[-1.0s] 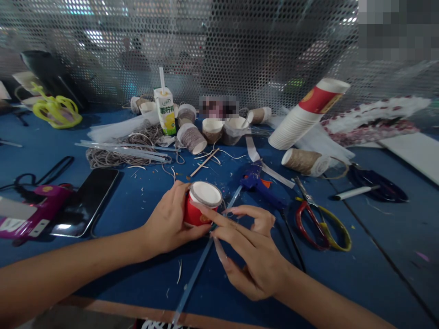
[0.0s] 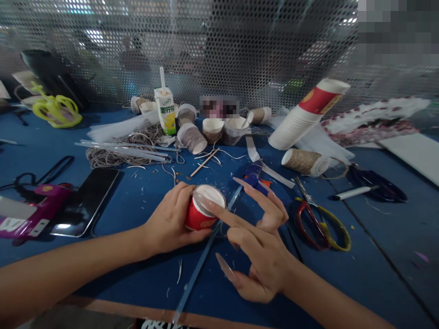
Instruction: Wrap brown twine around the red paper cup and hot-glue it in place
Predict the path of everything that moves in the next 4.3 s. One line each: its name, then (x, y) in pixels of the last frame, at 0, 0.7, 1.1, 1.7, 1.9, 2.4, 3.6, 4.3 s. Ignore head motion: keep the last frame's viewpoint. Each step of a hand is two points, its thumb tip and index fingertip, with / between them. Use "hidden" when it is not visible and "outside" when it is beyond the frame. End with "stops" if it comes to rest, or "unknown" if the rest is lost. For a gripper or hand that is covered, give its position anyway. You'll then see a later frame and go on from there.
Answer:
red paper cup: (204, 209) (202, 207) (206, 222) (206, 224) (206, 224) (203, 218) (201, 204) (201, 202)
left hand: (210, 228)/(202, 191) (206, 225)/(204, 192) (205, 243)/(213, 203) (206, 244)/(215, 208) (205, 244)/(216, 206) (206, 235)/(209, 202) (207, 222)/(198, 192) (207, 220)/(194, 183)
right hand: (228, 254)/(236, 252) (240, 234)/(249, 235) (226, 225)/(245, 192) (227, 224)/(245, 206) (231, 216)/(244, 206) (245, 235)/(239, 228) (229, 250)/(223, 240) (229, 254)/(222, 249)

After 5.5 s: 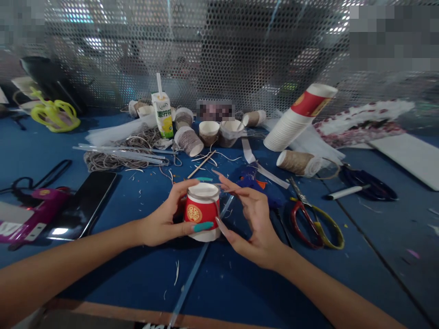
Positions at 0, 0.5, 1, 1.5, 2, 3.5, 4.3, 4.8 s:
red paper cup: (202, 212) (202, 221) (202, 223) (202, 219) (202, 215) (189, 193) (184, 183) (192, 197)
blue hot glue gun: (252, 180) (252, 180) (252, 180) (252, 180) (252, 180) (250, 182) (292, 163) (262, 193)
brown twine strand: (217, 215) (218, 225) (219, 226) (220, 230) (220, 229) (204, 195) (195, 196) (198, 198)
left hand: (200, 225)/(199, 180) (196, 234)/(204, 178) (196, 237)/(204, 182) (196, 236)/(204, 182) (199, 233)/(201, 183) (189, 200)/(191, 178) (183, 196)/(184, 174) (197, 216)/(196, 188)
right hand: (223, 224)/(233, 194) (229, 218)/(242, 210) (231, 223)/(240, 213) (238, 238)/(236, 216) (237, 234)/(233, 212) (244, 189)/(258, 180) (274, 163)/(264, 169) (239, 203)/(244, 220)

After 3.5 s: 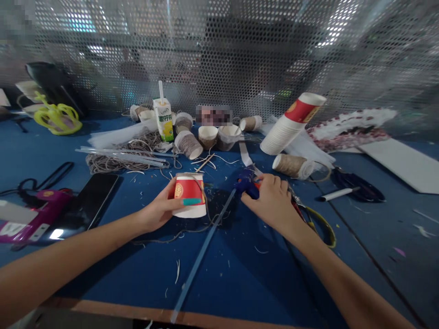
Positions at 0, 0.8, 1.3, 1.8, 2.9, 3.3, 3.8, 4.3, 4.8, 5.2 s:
red paper cup: (189, 195) (185, 185) (192, 198) (195, 204) stops
blue hot glue gun: (247, 184) (284, 167) (257, 194) (249, 212) (248, 216) (248, 216) (251, 216) (253, 216) stops
brown twine strand: (204, 196) (196, 197) (198, 199) (202, 203) (203, 207) (203, 207) (201, 207) (199, 207) (198, 208) (195, 208)
left hand: (189, 201)/(191, 180) (184, 197)/(184, 176) (197, 216)/(196, 189) (199, 224)/(201, 190) (201, 228)/(204, 192) (202, 228)/(204, 192) (200, 228)/(204, 191) (199, 227)/(203, 189) (198, 226)/(202, 182) (197, 228)/(203, 188)
right hand: (241, 191)/(255, 182) (268, 166)/(260, 172) (237, 203)/(241, 220) (224, 212)/(231, 220) (228, 218)/(240, 228) (228, 218)/(239, 229) (229, 218)/(242, 231) (223, 219)/(236, 228) (231, 217)/(246, 231) (231, 217)/(246, 230)

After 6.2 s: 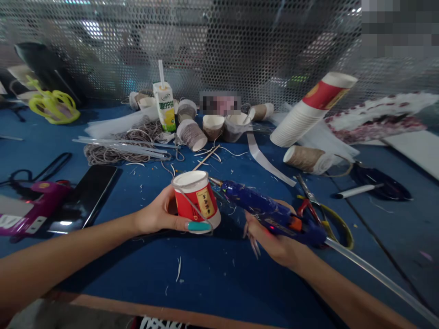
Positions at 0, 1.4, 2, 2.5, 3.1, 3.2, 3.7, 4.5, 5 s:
red paper cup: (196, 199) (194, 199) (196, 204) (197, 210) (198, 214) (198, 214) (197, 215) (197, 216) (198, 220)
blue hot glue gun: (269, 214) hidden (288, 219) stops
brown twine strand: (195, 207) (211, 204) (215, 213) (216, 215) (218, 223) (218, 222) (216, 224) stops
left hand: (195, 228)/(202, 192) (207, 223)/(192, 174) (207, 232)/(197, 178) (204, 236)/(201, 180) (204, 243)/(204, 185) (203, 242)/(203, 185) (199, 245)/(204, 187) (195, 244)/(203, 186) (197, 249)/(206, 192)
right hand: (245, 215)/(256, 230) (241, 243)/(236, 235) (233, 236)/(225, 237) (243, 228)/(235, 237) (237, 229)/(228, 238) (237, 228)/(228, 236) (242, 234)/(231, 246) (251, 220)/(243, 232) (238, 231)/(228, 241)

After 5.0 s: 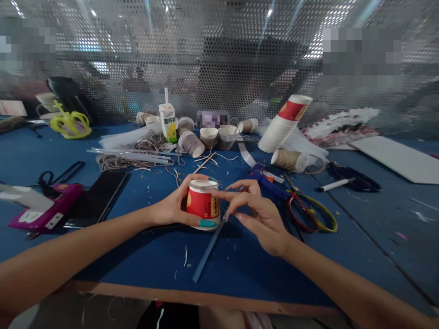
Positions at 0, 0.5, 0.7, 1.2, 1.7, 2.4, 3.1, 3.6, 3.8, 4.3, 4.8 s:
red paper cup: (203, 203) (203, 203) (204, 206) (205, 208) (204, 206) (205, 203) (194, 194) (200, 193) (200, 194) (200, 195) (202, 201)
blue hot glue gun: (265, 181) (265, 181) (265, 181) (265, 181) (265, 181) (265, 181) (258, 177) (252, 178) stops
brown twine strand: (219, 207) (219, 207) (220, 207) hidden hidden hidden (203, 200) (206, 199) (208, 199) (210, 199) (212, 207)
left hand: (203, 225)/(208, 181) (204, 227)/(208, 182) (204, 229)/(210, 182) (206, 233)/(212, 186) (205, 230)/(211, 184) (209, 228)/(210, 183) (199, 207)/(204, 179) (201, 200)/(202, 180) (203, 202)/(204, 180) (205, 204)/(203, 179) (203, 212)/(208, 184)
right hand: (236, 210)/(229, 217) (241, 212)/(232, 221) (243, 213)/(235, 214) (241, 228)/(233, 223) (241, 227)/(235, 225) (239, 230)/(230, 227) (254, 190)/(267, 175) (250, 180)/(257, 164) (243, 209)/(234, 205) (239, 216)/(231, 216) (237, 218)/(232, 220)

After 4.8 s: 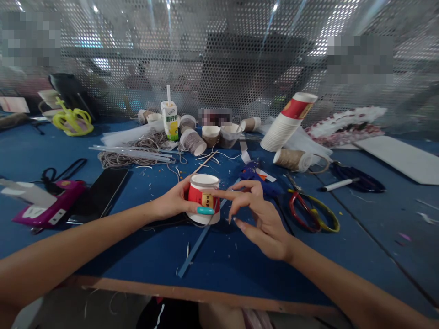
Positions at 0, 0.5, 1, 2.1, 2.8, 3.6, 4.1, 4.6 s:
red paper cup: (204, 199) (204, 199) (205, 201) (204, 199) (195, 193) (198, 188) (200, 193) (202, 194)
blue hot glue gun: (255, 176) (255, 176) (255, 176) (255, 176) (252, 175) (271, 164) (253, 192) (252, 194)
brown twine strand: (214, 206) (217, 203) (218, 206) (218, 206) (198, 201) (198, 198) (200, 202) (202, 205)
left hand: (205, 210)/(210, 182) (207, 209)/(212, 184) (209, 210)/(212, 185) (205, 210)/(213, 184) (199, 198)/(208, 182) (199, 192)/(207, 177) (201, 195)/(211, 184) (205, 200)/(213, 187)
right hand: (240, 217)/(235, 219) (251, 202)/(252, 204) (241, 223)/(236, 222) (238, 213)/(235, 203) (251, 182)/(256, 174) (258, 166)/(250, 177) (232, 196)/(243, 217) (231, 201)/(241, 216)

